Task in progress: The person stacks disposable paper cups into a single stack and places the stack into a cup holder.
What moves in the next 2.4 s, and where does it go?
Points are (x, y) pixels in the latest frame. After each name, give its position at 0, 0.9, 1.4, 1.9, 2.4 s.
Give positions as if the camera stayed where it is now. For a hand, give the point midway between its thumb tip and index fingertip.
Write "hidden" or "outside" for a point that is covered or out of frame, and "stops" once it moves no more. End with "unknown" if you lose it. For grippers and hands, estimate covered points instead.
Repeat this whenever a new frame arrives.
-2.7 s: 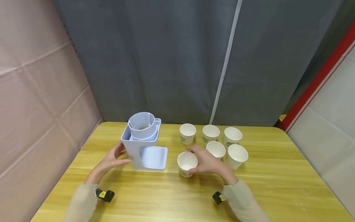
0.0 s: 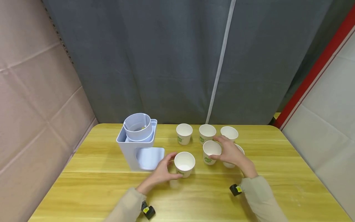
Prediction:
white paper cup with green logo: (211, 152) (209, 152) (209, 151) (208, 146) (198, 144)
right hand: (211, 149) (208, 150) (208, 149) (207, 144) (197, 144)

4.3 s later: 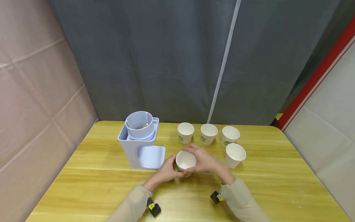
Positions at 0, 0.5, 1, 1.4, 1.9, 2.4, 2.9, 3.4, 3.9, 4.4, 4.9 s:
right hand: (183, 162) (183, 163) (189, 159) (202, 152) (220, 148) (238, 147) (243, 150) (240, 155) (237, 155) stops

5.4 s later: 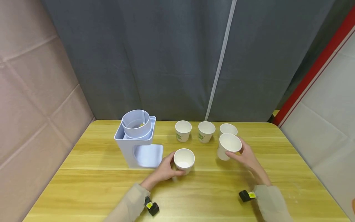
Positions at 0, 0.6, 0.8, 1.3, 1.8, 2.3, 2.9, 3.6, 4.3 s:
white paper cup with green logo: (229, 147) (212, 140) (206, 138) (191, 142) (186, 151) (183, 157) stops
right hand: (229, 146) (212, 141) (205, 139) (191, 143) (184, 151) (182, 158) (183, 158) (184, 158) (208, 148)

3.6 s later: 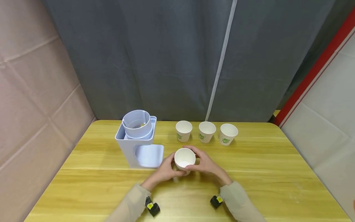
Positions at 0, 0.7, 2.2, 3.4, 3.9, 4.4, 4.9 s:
right hand: (185, 158) (208, 148) (240, 139) (234, 135) (232, 133) (230, 133) (229, 132)

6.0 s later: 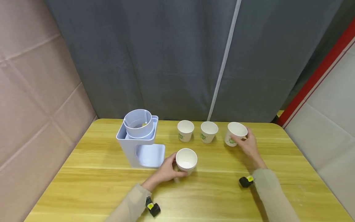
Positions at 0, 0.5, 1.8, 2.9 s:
white paper cup with green logo: (236, 134) (232, 133) (212, 136) (191, 145)
right hand: (237, 132) (234, 131) (212, 135) (191, 145)

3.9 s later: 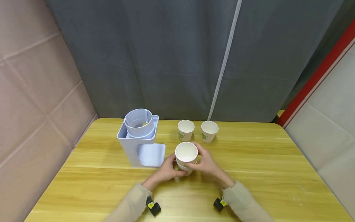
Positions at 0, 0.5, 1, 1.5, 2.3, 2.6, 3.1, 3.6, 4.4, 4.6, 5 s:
right hand: (186, 155) (186, 156) (186, 157) (188, 155) (203, 145) (209, 144) (214, 142) (217, 137) (217, 131) stops

